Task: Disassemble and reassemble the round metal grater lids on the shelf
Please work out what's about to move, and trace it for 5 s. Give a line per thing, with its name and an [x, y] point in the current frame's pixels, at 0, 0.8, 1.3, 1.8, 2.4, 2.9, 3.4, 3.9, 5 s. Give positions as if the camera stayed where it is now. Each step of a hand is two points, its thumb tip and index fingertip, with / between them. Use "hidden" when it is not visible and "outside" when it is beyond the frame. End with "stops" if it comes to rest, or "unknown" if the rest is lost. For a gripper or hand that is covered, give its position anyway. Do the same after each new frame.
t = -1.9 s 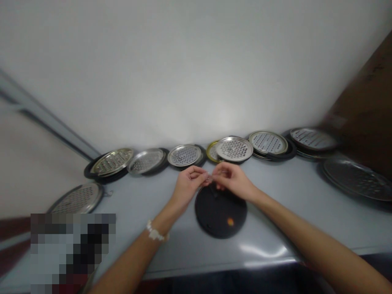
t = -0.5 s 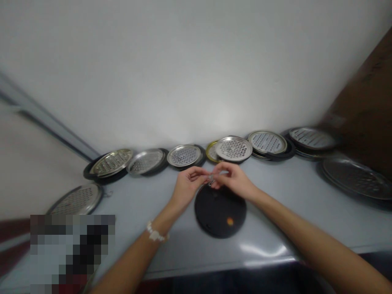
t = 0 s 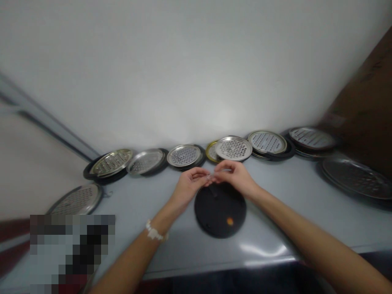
left hand: [213, 177]/[210, 174] [213, 178]/[210, 177] [213, 185]/[215, 187] [213, 184]/[210, 183] [213, 182]/[212, 182] [214, 180]/[210, 177] [213, 178]/[210, 174] [215, 179]/[211, 177] [212, 182]/[215, 184]
right hand: [213, 174]/[216, 172] [209, 178]/[207, 180] [211, 190]/[213, 195] [211, 187]/[212, 190] [210, 180]/[213, 182] [209, 179]/[212, 178] [212, 175]/[213, 176] [213, 175]/[211, 175] [215, 177]/[211, 179]

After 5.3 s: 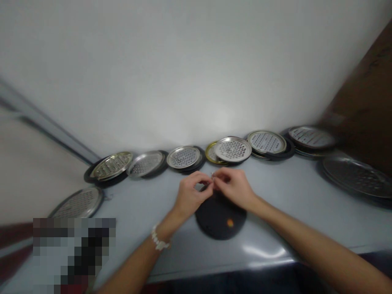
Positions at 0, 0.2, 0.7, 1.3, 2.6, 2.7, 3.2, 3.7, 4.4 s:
left hand: [212, 184]/[214, 185] [212, 184]/[214, 186] [212, 186]/[214, 187] [211, 185]/[214, 187] [212, 186]/[213, 186] [212, 185]/[214, 186] [208, 183]/[211, 182] [209, 184]/[210, 185] [208, 179]/[210, 178]
right hand: [215, 179]/[211, 181] [215, 180]/[212, 181] [214, 180]/[211, 182] [215, 180]/[212, 182] [215, 181]/[212, 183] [215, 180]/[212, 183] [213, 179]/[209, 184] [215, 183]/[217, 189] [214, 180]/[220, 191]

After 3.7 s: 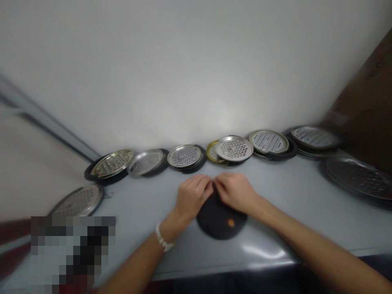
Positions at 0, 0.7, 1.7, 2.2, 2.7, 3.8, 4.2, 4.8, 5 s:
left hand: [210, 183]/[211, 184] [209, 178]/[211, 177] [216, 180]/[213, 183] [215, 178]/[215, 179] [215, 179]/[212, 181] [218, 182]/[218, 184] stops
right hand: [216, 182]/[218, 189] [215, 180]/[221, 190] [215, 172]/[222, 185] [218, 164]/[224, 179] [218, 168]/[224, 182] [216, 167]/[223, 181] [217, 172]/[222, 183] [217, 169]/[226, 181] [217, 166]/[223, 182]

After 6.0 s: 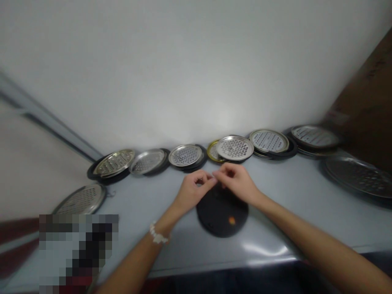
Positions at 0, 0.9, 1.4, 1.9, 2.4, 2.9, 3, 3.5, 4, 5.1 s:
round metal grater lid with black base: [222, 209] [222, 209] [222, 209] [222, 209] [222, 209] [221, 209] [219, 208] [218, 186] [223, 185] [223, 185]
small piece of clear tape: [214, 176] [215, 177] [212, 178] [213, 175] [218, 175] [222, 163] [223, 162] [222, 163] [213, 177] [220, 200]
left hand: [216, 180]/[206, 190] [217, 180]/[213, 180] [214, 180]/[209, 177] [214, 179]/[210, 177] [216, 180]/[217, 180] [215, 196]/[216, 189] [213, 195]/[212, 189] [212, 188]/[213, 183] [214, 180]/[213, 179] [214, 198]/[217, 202]
right hand: [212, 173]/[219, 181] [214, 174]/[217, 176] [212, 178]/[213, 178] [213, 175]/[213, 172] [216, 169]/[220, 171] [222, 162]/[226, 163] [224, 160]/[228, 161] [221, 163]/[224, 162] [212, 179]/[214, 179] [227, 203]/[224, 208]

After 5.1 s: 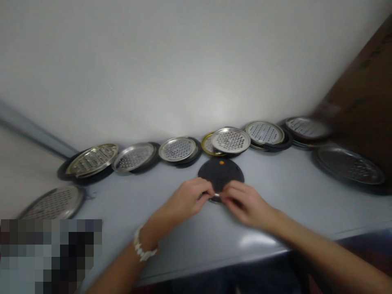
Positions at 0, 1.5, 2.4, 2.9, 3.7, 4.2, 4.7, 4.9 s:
left hand: [211, 194]/[214, 198] [211, 195]/[216, 202] [217, 196]/[220, 201] [225, 202]/[220, 197] [228, 205]/[229, 203] [225, 195]/[227, 195] [218, 190]/[219, 193] [198, 172]/[195, 171]
right hand: [225, 199]/[222, 204] [227, 201]/[223, 206] [230, 200]/[222, 201] [222, 187]/[220, 191] [227, 160]/[222, 158] [228, 160]/[224, 158] [231, 156]/[228, 155] [233, 148]/[228, 155]

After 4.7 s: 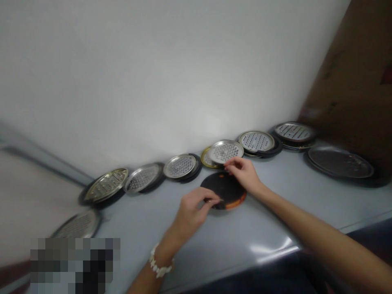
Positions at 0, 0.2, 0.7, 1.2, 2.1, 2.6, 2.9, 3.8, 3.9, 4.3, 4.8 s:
round metal grater lid with black base: [223, 190] [219, 193] [208, 181] [214, 185] [216, 194] [218, 191] [219, 191] [121, 223] [109, 227] [56, 244] [69, 232]
left hand: [217, 199]/[218, 202] [197, 185]/[195, 184] [186, 176]/[184, 177] [193, 176]/[197, 179] [202, 180]/[207, 192] [198, 180]/[200, 200] [201, 182]/[203, 202] unknown
right hand: [227, 167]/[225, 166] [226, 160]/[223, 167] [217, 174]/[213, 170] [222, 167]/[218, 168] [219, 171]/[220, 174] [224, 168]/[223, 170] [226, 167]/[223, 169] [220, 168]/[218, 177] [220, 168]/[218, 176] [220, 168]/[218, 177] [229, 158]/[226, 169]

